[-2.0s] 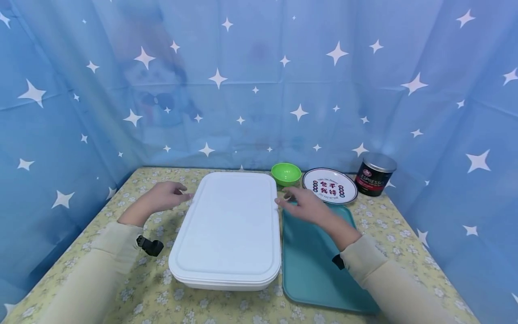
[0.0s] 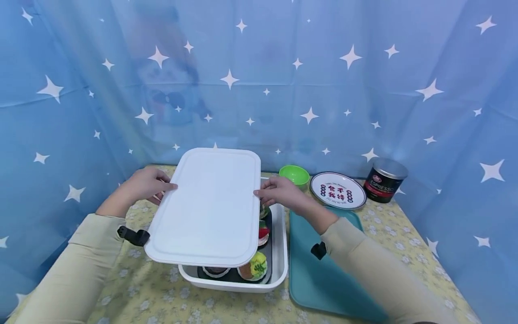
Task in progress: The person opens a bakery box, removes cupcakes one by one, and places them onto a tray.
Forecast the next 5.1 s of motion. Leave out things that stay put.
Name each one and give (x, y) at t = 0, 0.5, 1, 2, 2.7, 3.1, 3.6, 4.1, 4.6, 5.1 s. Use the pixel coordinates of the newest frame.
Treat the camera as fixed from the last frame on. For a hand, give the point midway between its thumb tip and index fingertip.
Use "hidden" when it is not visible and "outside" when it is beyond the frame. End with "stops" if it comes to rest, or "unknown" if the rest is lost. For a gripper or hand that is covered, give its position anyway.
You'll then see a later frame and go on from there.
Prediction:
white plastic box lid: (210, 203) (182, 198) (160, 198) (149, 215) (148, 219) stops
left hand: (181, 188) (153, 182) (129, 183) unknown
right hand: (263, 194) (234, 189) (211, 187) (197, 192) (209, 184) (231, 181) (261, 190) (267, 205) (266, 210) (265, 211)

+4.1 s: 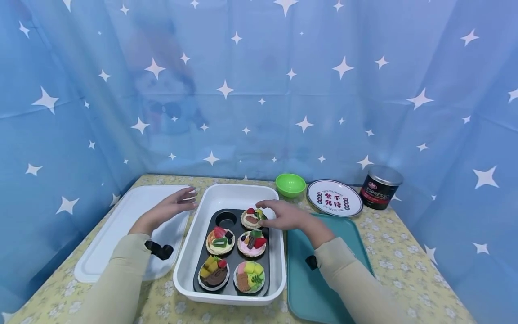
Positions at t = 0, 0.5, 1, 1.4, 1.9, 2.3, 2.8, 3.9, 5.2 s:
cream cupcake with brown, red and yellow toppings: (253, 219) (254, 219) (254, 220) (255, 219) (255, 216) (256, 212) (261, 206) (300, 202) (305, 215)
left hand: (201, 196) (210, 201) stops
right hand: (264, 213) (263, 218) (262, 219) (261, 219) (261, 216) (261, 212) (267, 207) (304, 204) (310, 215)

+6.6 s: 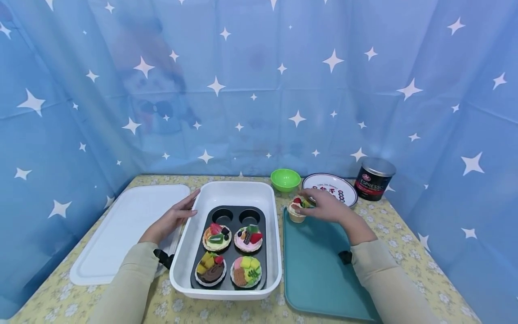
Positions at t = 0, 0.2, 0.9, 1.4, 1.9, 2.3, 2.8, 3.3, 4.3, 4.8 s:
pink-frosted strawberry cupcake: (248, 238) (248, 238) (248, 238) (248, 239) (248, 239) (247, 240) (247, 240) (247, 239) (249, 231) (256, 223)
right hand: (302, 203) (290, 203) (256, 236) (255, 239) (255, 240) (255, 240) (255, 240) (254, 240) (257, 232) (265, 225)

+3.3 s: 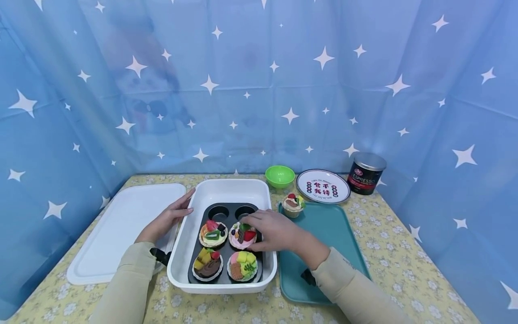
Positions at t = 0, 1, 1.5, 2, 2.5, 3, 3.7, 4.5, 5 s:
pink-frosted strawberry cupcake: (243, 235) (245, 227) (251, 219) (268, 213) (288, 202) (312, 193) (322, 195) (319, 205) (320, 207)
right hand: (250, 235) (252, 227) (260, 220) (275, 213) (293, 203) (317, 196) (329, 195) (327, 203) (328, 204)

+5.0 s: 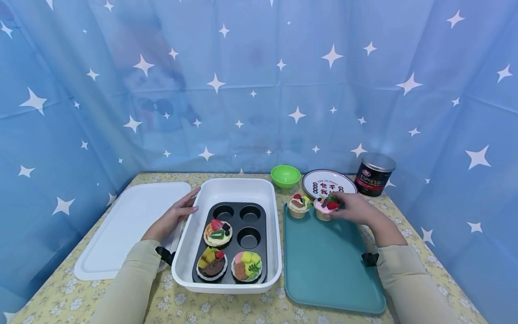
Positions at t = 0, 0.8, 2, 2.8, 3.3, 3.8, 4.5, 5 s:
right hand: (335, 205) (331, 200) (249, 216) (221, 233) (221, 234) (221, 235) stops

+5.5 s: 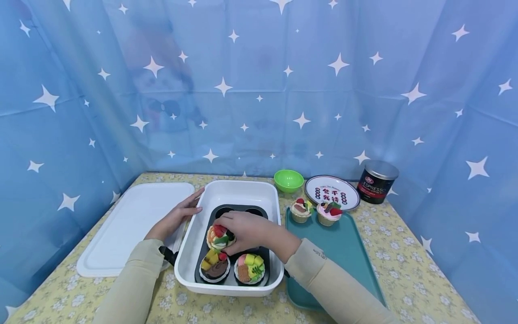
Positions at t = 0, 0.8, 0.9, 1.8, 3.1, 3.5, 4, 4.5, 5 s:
cream cupcake with red and green fruit: (220, 237) (228, 227) (232, 224) (272, 212) (302, 228) (302, 232) stops
right hand: (224, 240) (233, 227) (237, 226) (275, 215) (305, 224) (306, 229) (307, 230) (307, 229) (302, 222)

